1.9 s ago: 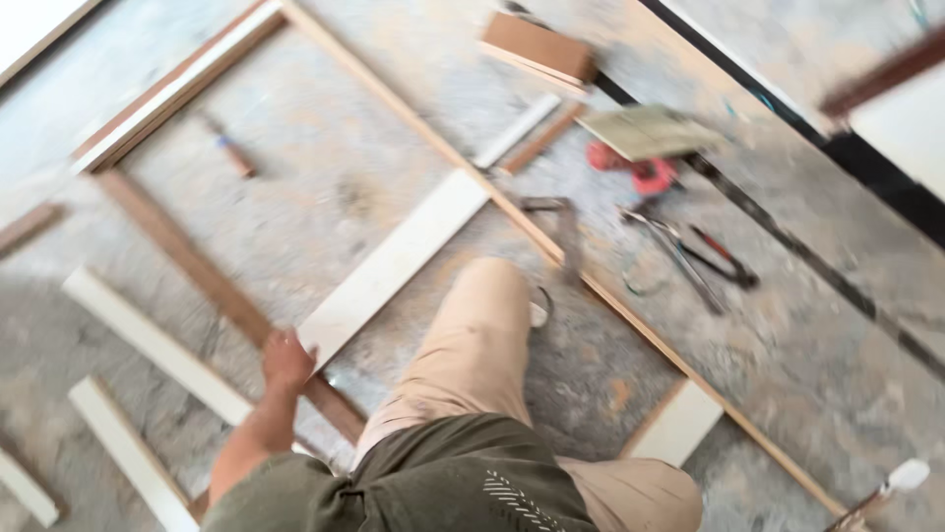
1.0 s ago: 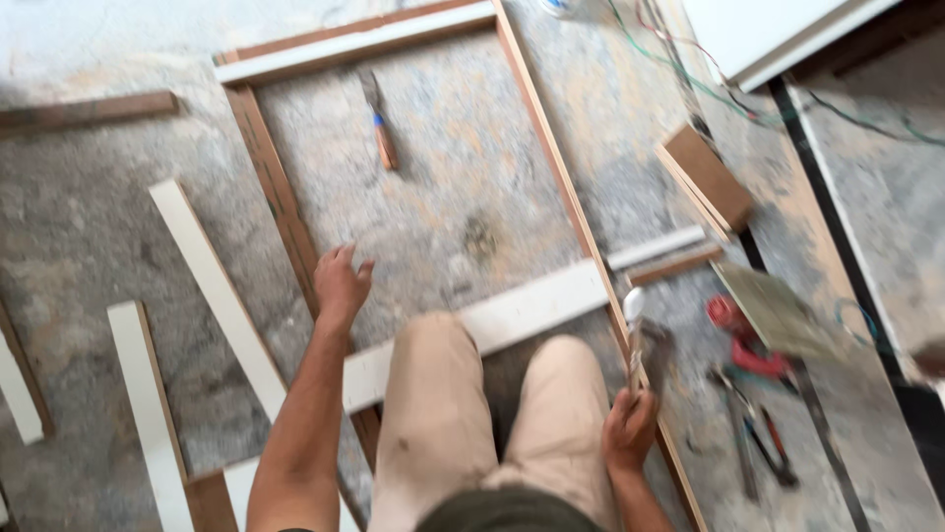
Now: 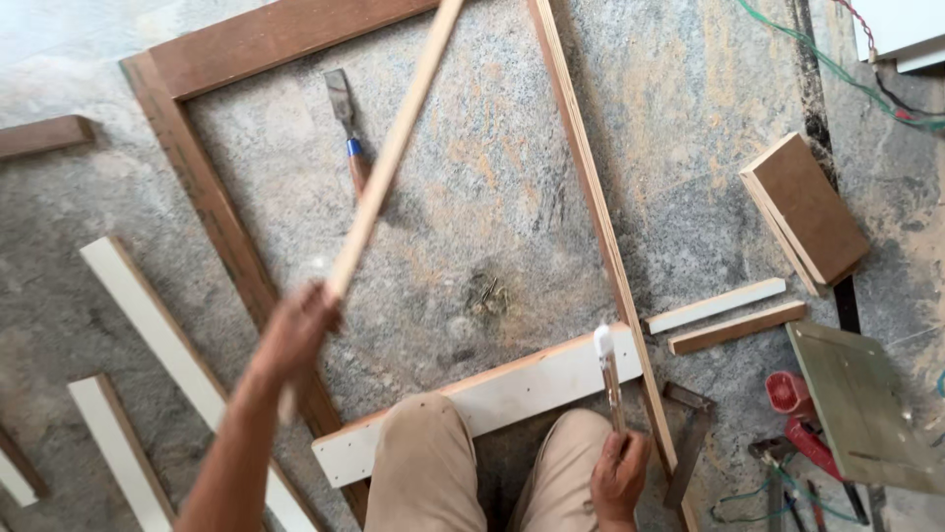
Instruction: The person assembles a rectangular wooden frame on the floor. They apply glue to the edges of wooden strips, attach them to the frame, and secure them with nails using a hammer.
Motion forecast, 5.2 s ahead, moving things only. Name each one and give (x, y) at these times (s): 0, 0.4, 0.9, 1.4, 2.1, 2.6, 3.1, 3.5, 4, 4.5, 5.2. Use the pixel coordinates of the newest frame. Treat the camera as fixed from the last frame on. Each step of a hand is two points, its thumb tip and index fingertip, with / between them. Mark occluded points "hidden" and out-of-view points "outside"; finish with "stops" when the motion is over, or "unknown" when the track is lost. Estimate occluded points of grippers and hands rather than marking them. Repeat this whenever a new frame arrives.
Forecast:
white-faced wooden strip with brown back: (369, 207) (468, 461) outside outside outside outside outside outside outside outside outside
wooden glue applicator stick: (613, 392) (631, 407) (759, 507) (766, 447) (761, 443) (761, 426) (747, 448) (753, 424) (690, 475) (660, 484) outside
left hand: (329, 305)/(331, 296) (412, 521)/(433, 477) outside outside outside outside outside outside outside outside outside
right hand: (611, 433)/(615, 437) (631, 486)/(639, 452) outside (769, 516)/(806, 503) (774, 510)/(803, 498) (764, 491)/(789, 480) (761, 513)/(779, 505) (761, 491)/(775, 480) outside outside outside

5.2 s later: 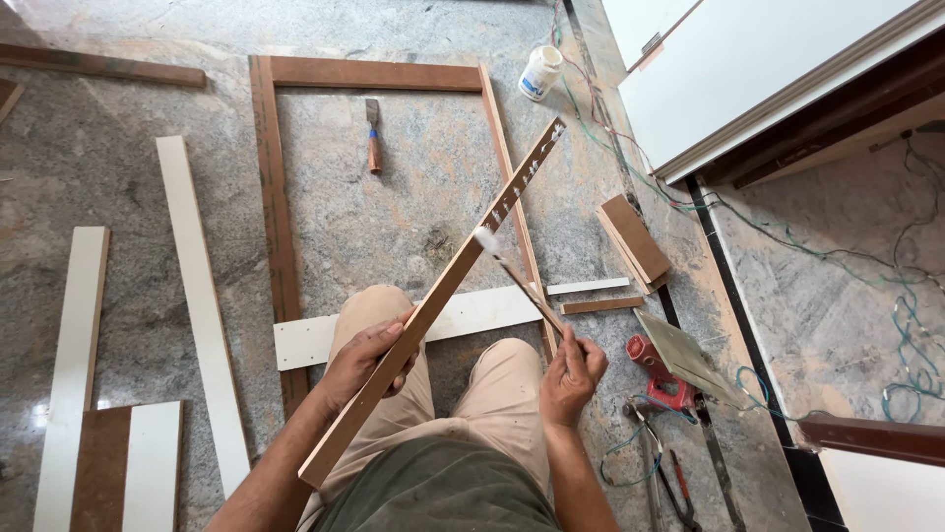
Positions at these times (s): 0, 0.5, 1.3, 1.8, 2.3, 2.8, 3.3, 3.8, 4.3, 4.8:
white-faced wooden strip with brown back: (433, 303) (432, 275) (441, 241) (440, 200) (420, 169) (385, 167) (363, 169) (373, 154) (432, 205) (441, 231)
wooden glue applicator stick: (527, 290) (507, 305) (490, 321) (471, 335) (451, 344) (489, 346) (445, 343) (442, 338) (508, 222) (563, 172)
left hand: (396, 322)/(421, 308) (396, 298)/(420, 281) (401, 281)/(423, 261) (400, 256)/(422, 237) (389, 219)/(406, 195) (365, 188)/(377, 160) (344, 182)/(358, 159) (350, 195)/(365, 170) (388, 259)/(409, 232) (387, 283)/(413, 257)
right hand: (559, 344)/(566, 324) (549, 352)/(554, 337) (530, 372)/(530, 351) (518, 385)/(516, 365) (495, 395)/(495, 371) (523, 395)/(528, 374) (493, 387)/(489, 368) (509, 376)/(505, 361) (548, 288)/(550, 265) (598, 250)/(603, 222)

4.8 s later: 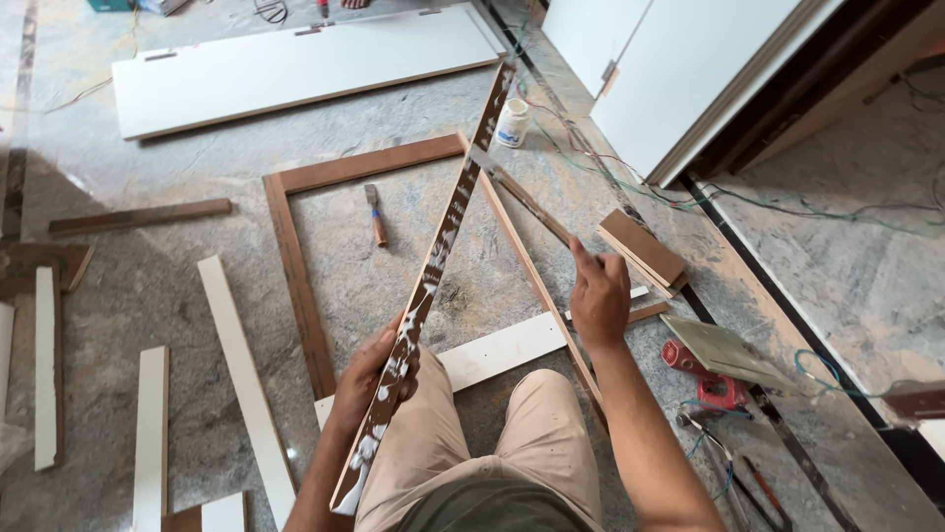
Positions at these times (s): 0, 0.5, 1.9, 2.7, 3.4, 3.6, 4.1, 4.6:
white-faced wooden strip with brown back: (428, 281) (423, 303) (380, 198) (372, 159) (348, 173) (351, 176) (367, 176) (367, 177)
wooden glue applicator stick: (532, 205) (544, 194) (543, 138) (539, 120) stops
left hand: (388, 335)/(410, 309) (384, 346)/(407, 322) (366, 247)/(375, 240) (345, 185)/(337, 178) (321, 188)/(320, 180) (326, 191)/(325, 184) stops
right hand: (581, 267)/(575, 240) (575, 241)/(582, 224) (554, 149)/(551, 144) (447, 205)/(459, 198) (441, 211)/(460, 199) stops

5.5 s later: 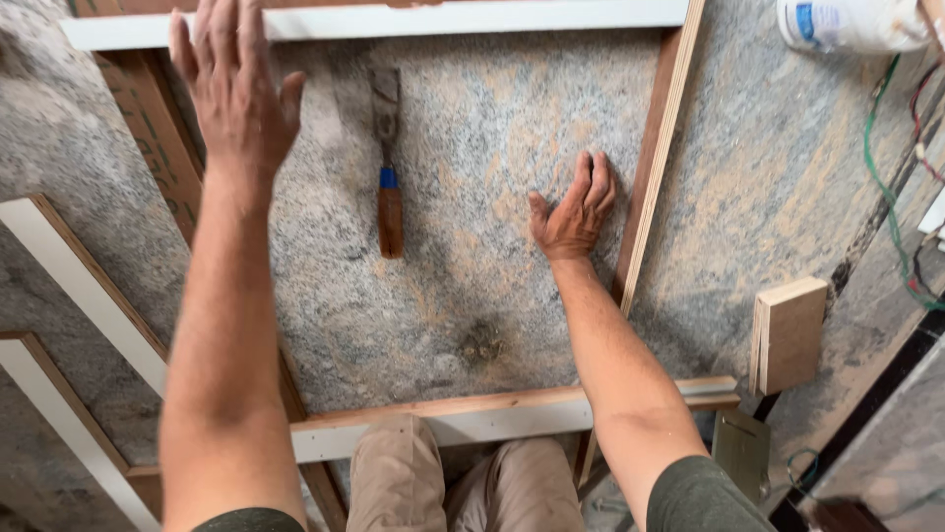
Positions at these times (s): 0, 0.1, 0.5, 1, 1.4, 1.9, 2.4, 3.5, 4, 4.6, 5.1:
small bunch of nails: hidden hidden hidden hidden hidden hidden hidden hidden (476, 320) (453, 364) (478, 335)
left hand: (293, 71)/(243, 7) (311, 114)/(248, 65) (368, 366)/(339, 344) (374, 367)/(354, 341) (445, 374)/(431, 352) (481, 328)/(475, 323) (473, 327)/(469, 325) (467, 326)/(460, 324) (466, 324)/(457, 319) (453, 352)/(446, 350) (482, 346)/(475, 325)
right hand: (531, 193)/(585, 152) (532, 193)/(585, 152) (533, 189)/(586, 146) (555, 293)/(567, 246) outside outside/(549, 527) outside/(555, 529) stops

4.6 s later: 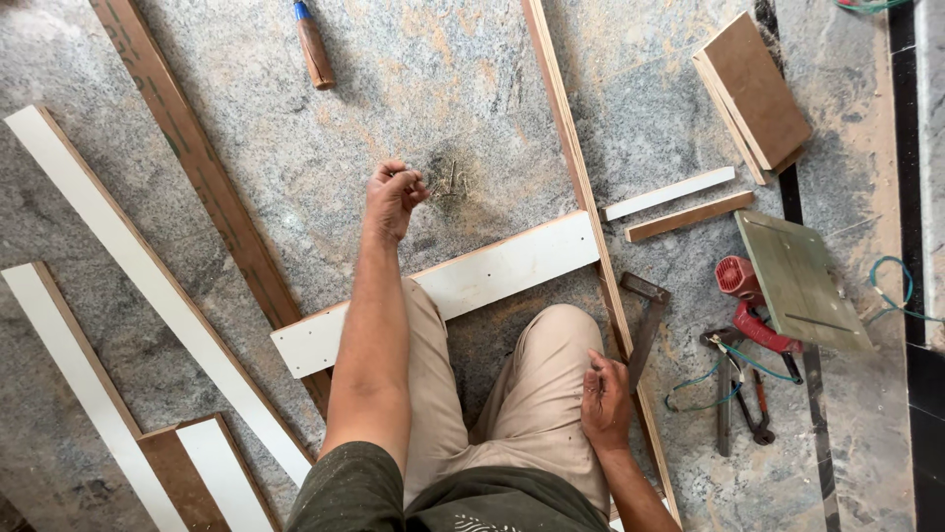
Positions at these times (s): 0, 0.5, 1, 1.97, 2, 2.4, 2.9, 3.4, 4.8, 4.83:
small bunch of nails: (418, 188) (448, 189) (447, 185) (443, 190) (443, 186) (440, 169) (404, 205) hidden hidden hidden
left hand: (413, 173)/(405, 169) (455, 199)/(442, 181) (447, 188)/(441, 188) (443, 185)/(432, 192) (443, 183)/(431, 192) (451, 166)/(442, 171) (394, 185)/(397, 199) (268, 333)/(282, 359) (542, 322)/(531, 327) (545, 321)/(534, 324)
right hand: (589, 370)/(591, 351) (589, 370)/(591, 352) (590, 371)/(592, 352) (591, 370)/(592, 354) (591, 370)/(592, 353) (591, 369)/(591, 351) (597, 363)/(595, 347) (613, 407)/(603, 384) outside outside

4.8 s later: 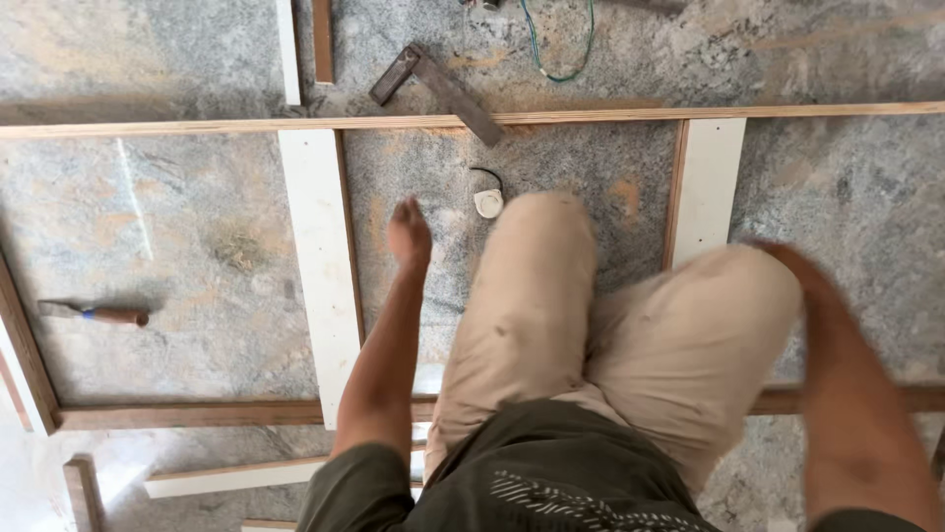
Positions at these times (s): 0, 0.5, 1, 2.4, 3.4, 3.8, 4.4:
metal-handled hammer: outside outside outside outside (792, 470) (812, 514) outside
left hand: (408, 196)/(415, 206) (422, 173)/(423, 193) (423, 171)/(423, 191) (429, 158)/(426, 181) (488, 60)/(477, 91) (460, 167)/(448, 195) (569, 147)/(558, 167)
right hand: (769, 247)/(793, 212) (708, 127)/(722, 94) (647, 36)/(646, 7) outside (749, 475)/(724, 490) (758, 512)/(731, 523) outside

